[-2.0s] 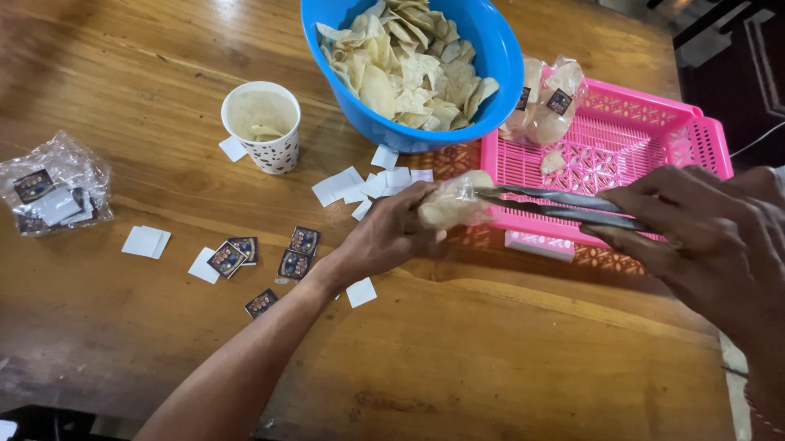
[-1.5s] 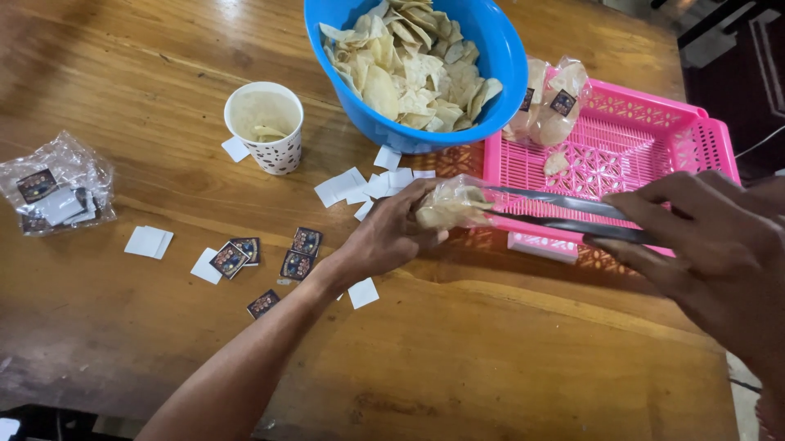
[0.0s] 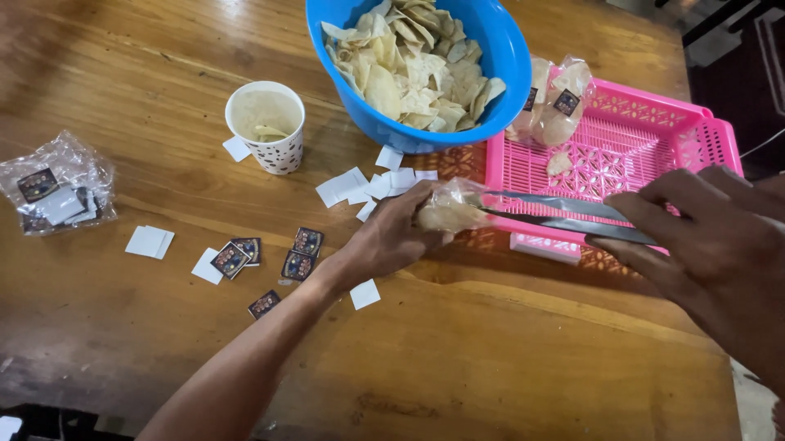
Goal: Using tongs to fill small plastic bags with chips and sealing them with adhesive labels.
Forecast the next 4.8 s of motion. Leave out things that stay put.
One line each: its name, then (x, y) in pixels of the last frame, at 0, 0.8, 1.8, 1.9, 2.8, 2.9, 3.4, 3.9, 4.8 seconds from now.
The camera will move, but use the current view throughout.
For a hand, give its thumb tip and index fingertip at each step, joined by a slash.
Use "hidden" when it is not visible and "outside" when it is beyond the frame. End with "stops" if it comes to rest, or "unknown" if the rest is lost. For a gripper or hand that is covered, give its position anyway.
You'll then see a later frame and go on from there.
metal tongs: (586, 218) (583, 218) (615, 182) (618, 152) (518, 66) (526, 67) (584, 103) (646, 174) (625, 214)
small clear bag of chips: (449, 208) (450, 207) (452, 203) (450, 201) (451, 201) (450, 202) (447, 195) (450, 195) (465, 215)
long pale chip: hidden hidden hidden hidden (422, 27) (427, 25) (464, 55) (494, 149) (484, 206)
left hand: (452, 239)/(460, 197) (460, 235)/(462, 192) (456, 235)/(462, 195) (460, 234)/(459, 190) (458, 230)/(451, 186) (460, 231)/(453, 187) (462, 227)/(455, 184) (454, 225)/(449, 180) (455, 234)/(464, 196)
right hand: (608, 252)/(607, 204) (609, 252)/(606, 207) (615, 243)/(632, 163) (614, 202)/(646, 164) (518, 85)/(541, 65) (531, 91)/(558, 68) (590, 128)/(619, 104) (700, 175)/(691, 198) (647, 244)/(673, 202)

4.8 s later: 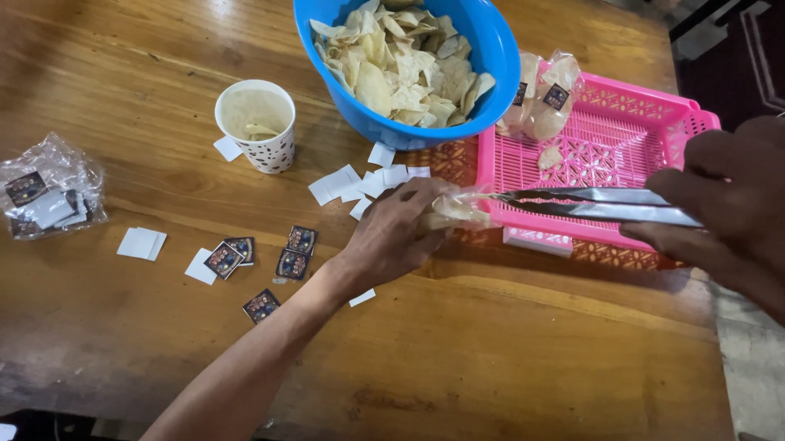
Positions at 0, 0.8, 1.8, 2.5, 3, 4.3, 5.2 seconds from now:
metal tongs: (610, 205) (581, 203) (455, 61) (475, 71) stops
small clear bag of chips: (454, 209) (450, 209) (440, 208) (458, 221) (460, 227) (481, 263) (491, 250)
left hand: (444, 229)/(452, 191) (458, 234)/(457, 187) (452, 231)/(452, 189) (471, 252)/(484, 191) (479, 258)/(490, 196) (483, 262)/(490, 211) (469, 225)/(506, 186)
right hand: (632, 234)/(657, 191) (585, 242)/(617, 204) (462, 93)/(504, 20) (499, 216)/(488, 225) (501, 218)/(499, 228) (500, 237)/(499, 246) (488, 270)/(490, 215)

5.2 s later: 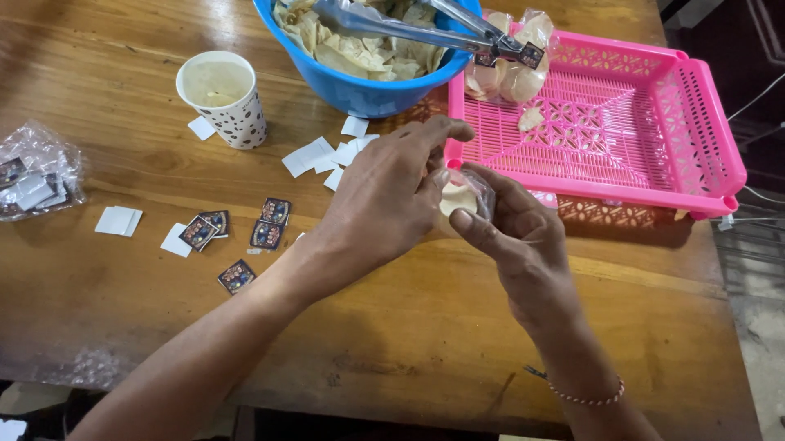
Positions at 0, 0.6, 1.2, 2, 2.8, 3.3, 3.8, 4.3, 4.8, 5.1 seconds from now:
small clear bag of chips: (459, 201) (459, 214) (449, 225) (431, 198) (450, 209) (449, 221) (457, 219) (454, 235) (464, 228) (450, 226)
left hand: (434, 176)/(469, 131) (446, 203)/(483, 140) (430, 181)/(479, 131) (430, 135)/(455, 76) (455, 238)/(461, 201) (467, 239)/(475, 202) (475, 243)/(480, 212) (467, 224)/(475, 202) (467, 202)/(472, 194) (454, 190)/(461, 192)
right hand: (454, 219)/(459, 167) (462, 207)/(472, 170) (492, 188)/(484, 156) (484, 205)/(482, 199) (564, 190)/(561, 183) (500, 217)/(491, 205) (490, 212)/(485, 202) (544, 222)/(541, 176) (512, 204)/(516, 205) (495, 214)/(521, 209)

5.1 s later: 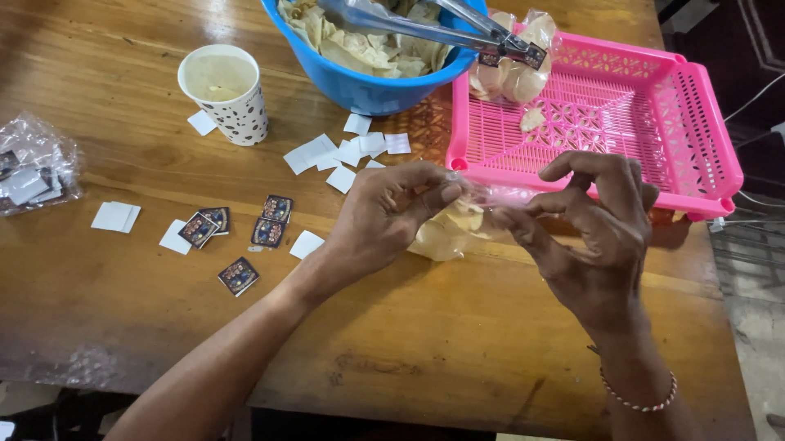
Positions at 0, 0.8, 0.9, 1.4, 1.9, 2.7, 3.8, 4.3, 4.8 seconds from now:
small clear bag of chips: (454, 227) (461, 225) (453, 220) (455, 224) (474, 218) (468, 219) (453, 258) (452, 291) (451, 282)
left hand: (459, 190)/(466, 192) (463, 195)/(468, 190) (465, 194)/(465, 195) (460, 198)/(470, 152) (463, 203)/(467, 196) (452, 198)/(456, 207) (444, 213)/(450, 176) (457, 294)/(463, 213) (458, 295)/(454, 187)
right hand: (500, 214)/(525, 210) (514, 204)/(510, 206) (502, 207)/(501, 209) (510, 205)/(513, 202) (521, 200)/(524, 194) (483, 250)/(495, 181) (480, 227)/(471, 193) (488, 237)/(470, 220) (487, 240)/(476, 215)

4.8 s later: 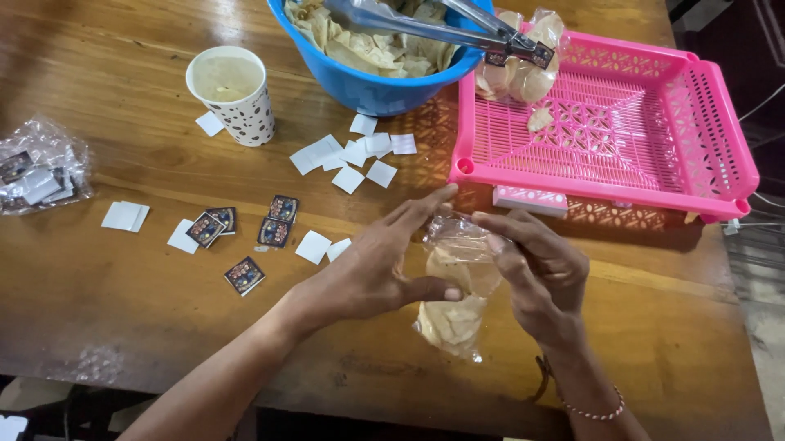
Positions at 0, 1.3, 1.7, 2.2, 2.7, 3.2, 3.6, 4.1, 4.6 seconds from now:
small clear bag of chips: (456, 284) (473, 249) (467, 277) (458, 251) (457, 250) (462, 246) (449, 243) (446, 254) (439, 264)
left hand: (463, 297)/(459, 188) (454, 253)/(455, 244) (458, 261)/(459, 255) (459, 265)/(448, 261) (443, 246)/(438, 249) (437, 235)/(435, 250) (433, 237)/(424, 255) (463, 298)/(457, 211) (450, 272)/(418, 236)
right hand: (493, 242)/(482, 217) (486, 250)/(477, 248) (498, 240)/(476, 251) (489, 245)/(471, 248) (478, 237)/(480, 231) (486, 293)/(497, 254) (449, 265)/(450, 236) (465, 260)/(469, 243) (453, 233)/(448, 250)

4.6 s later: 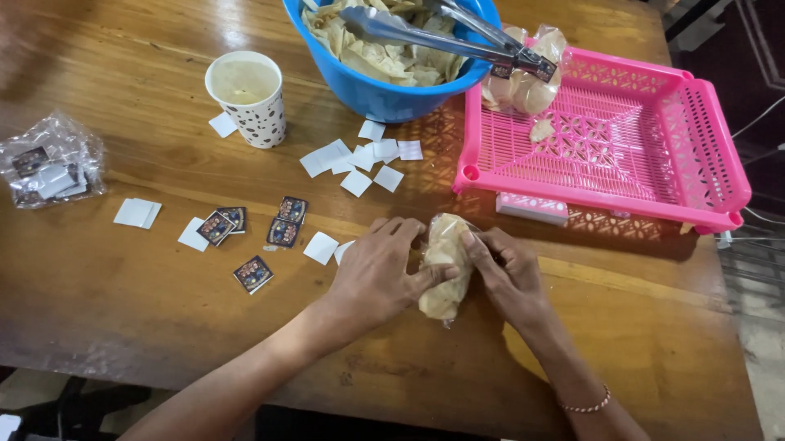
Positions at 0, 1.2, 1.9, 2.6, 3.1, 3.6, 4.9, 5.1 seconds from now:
strip of two dark labels: (287, 222) (287, 222) (287, 222) (289, 218) (286, 218) (285, 227) (334, 295) (336, 302)
left hand: (456, 276)/(424, 240) (469, 327)/(471, 259) (359, 247)/(369, 215) (301, 217)/(302, 196) (294, 209)/(288, 182) (270, 255)/(283, 217) (294, 292)/(342, 278) (294, 297)/(346, 284)
right hand: (459, 238)/(454, 254) (473, 224)/(493, 270) (533, 236)/(503, 260) (456, 284)/(463, 297) (438, 300)/(442, 307) (398, 325)/(410, 331) (344, 292)/(329, 302) (346, 295)/(333, 297)

